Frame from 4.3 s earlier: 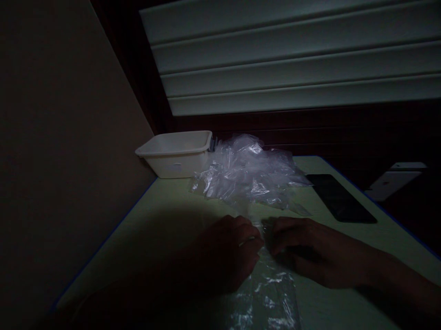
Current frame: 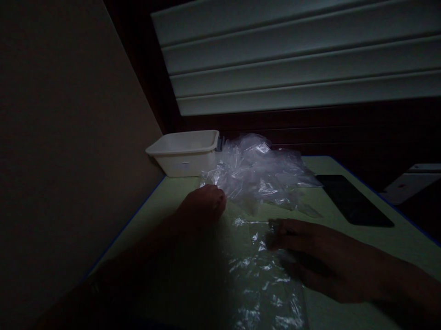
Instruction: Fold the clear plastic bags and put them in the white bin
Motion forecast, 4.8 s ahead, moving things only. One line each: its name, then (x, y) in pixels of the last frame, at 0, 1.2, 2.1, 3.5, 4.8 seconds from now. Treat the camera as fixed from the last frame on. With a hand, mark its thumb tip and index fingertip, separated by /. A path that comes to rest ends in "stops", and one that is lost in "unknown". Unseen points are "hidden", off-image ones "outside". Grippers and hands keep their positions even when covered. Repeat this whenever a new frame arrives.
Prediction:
left hand: (225, 199)/(223, 204) (222, 200)/(219, 205) (226, 198)/(228, 201) (245, 246)/(248, 247) (250, 250)/(250, 254)
right hand: (296, 270)/(271, 256) (295, 268)/(269, 255) (295, 269)/(269, 255) (293, 270)/(269, 255) (284, 232)/(281, 237)

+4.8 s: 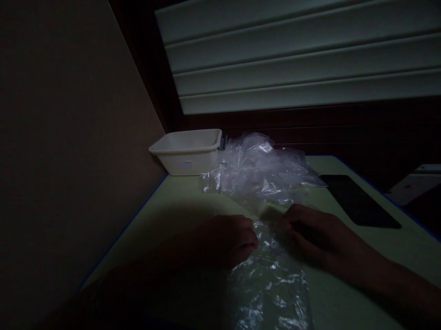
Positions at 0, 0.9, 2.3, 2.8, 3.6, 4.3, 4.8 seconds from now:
left hand: (254, 249)/(254, 253) (255, 250)/(253, 254) (255, 250)/(253, 252) (254, 250)/(255, 251) (215, 204)/(214, 207) (224, 214)/(219, 213) (232, 227)/(227, 225)
right hand: (288, 232)/(285, 237) (293, 251)/(287, 251) (283, 258)/(276, 259) (288, 276)/(270, 268) (288, 281)/(263, 263) (286, 279)/(262, 262) (286, 278)/(262, 262)

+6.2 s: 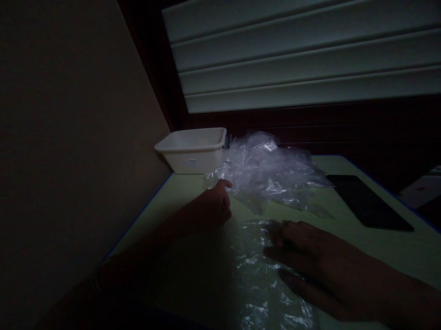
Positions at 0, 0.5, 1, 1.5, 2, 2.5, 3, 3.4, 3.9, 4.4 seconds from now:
clear plastic bag: (266, 272) (266, 272) (267, 273) (267, 273) (267, 273) (268, 273) (270, 273) (271, 273) (275, 275) (276, 275)
left hand: (228, 211)/(233, 191) (235, 207)/(240, 186) (241, 242)/(263, 221) (244, 253)/(269, 226) (251, 246)/(269, 243) (255, 257)/(260, 260) (261, 268)/(270, 253) (267, 283)/(280, 260) (267, 284)/(278, 262) (269, 287)/(278, 262)
right hand: (291, 279)/(268, 260) (291, 279)/(268, 259) (290, 282)/(270, 262) (291, 284)/(270, 262) (289, 282)/(269, 261) (291, 281)/(262, 247) (293, 276)/(274, 257) (294, 281)/(273, 259) (306, 227)/(316, 242) (314, 255)/(337, 284)

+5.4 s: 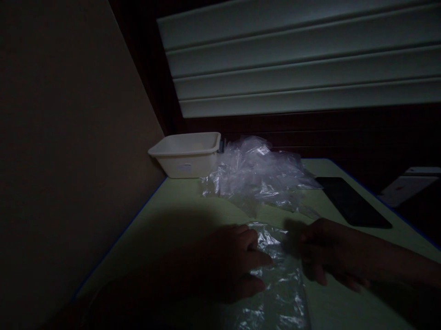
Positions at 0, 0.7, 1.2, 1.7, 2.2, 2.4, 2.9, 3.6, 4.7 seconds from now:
clear plastic bag: (269, 276) (268, 277) (271, 277) (271, 277) (271, 287) (269, 291) (274, 289) (283, 288) (293, 284)
left hand: (264, 291)/(272, 264) (265, 295)/(273, 265) (271, 304)/(277, 264) (273, 301)/(279, 261) (273, 298)/(276, 264) (272, 298)/(277, 263) (271, 292)/(278, 267) (274, 290)/(285, 257) (250, 245)/(261, 245)
right hand: (294, 251)/(311, 274) (288, 252)/(306, 274) (290, 253)/(304, 270) (287, 254)/(305, 274) (306, 267)/(326, 295) (293, 270)/(316, 299) (297, 260)/(303, 272) (289, 240)/(294, 244) (301, 235)/(292, 231)

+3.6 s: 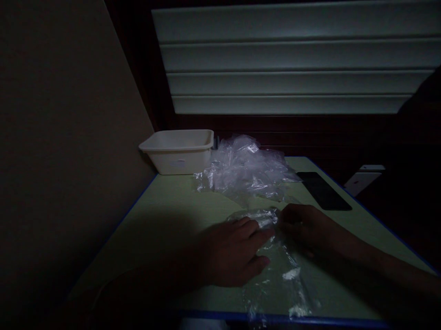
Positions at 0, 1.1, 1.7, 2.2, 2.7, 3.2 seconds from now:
left hand: (268, 264)/(276, 237) (245, 231)/(255, 230) (248, 233)/(248, 236) (269, 271)/(263, 259) (260, 257)/(252, 255) (230, 241)/(228, 242)
right hand: (278, 224)/(282, 228) (287, 220)/(280, 217) (288, 218)/(277, 214) (295, 222)/(279, 224) (294, 223)/(279, 226) (283, 229)/(268, 229)

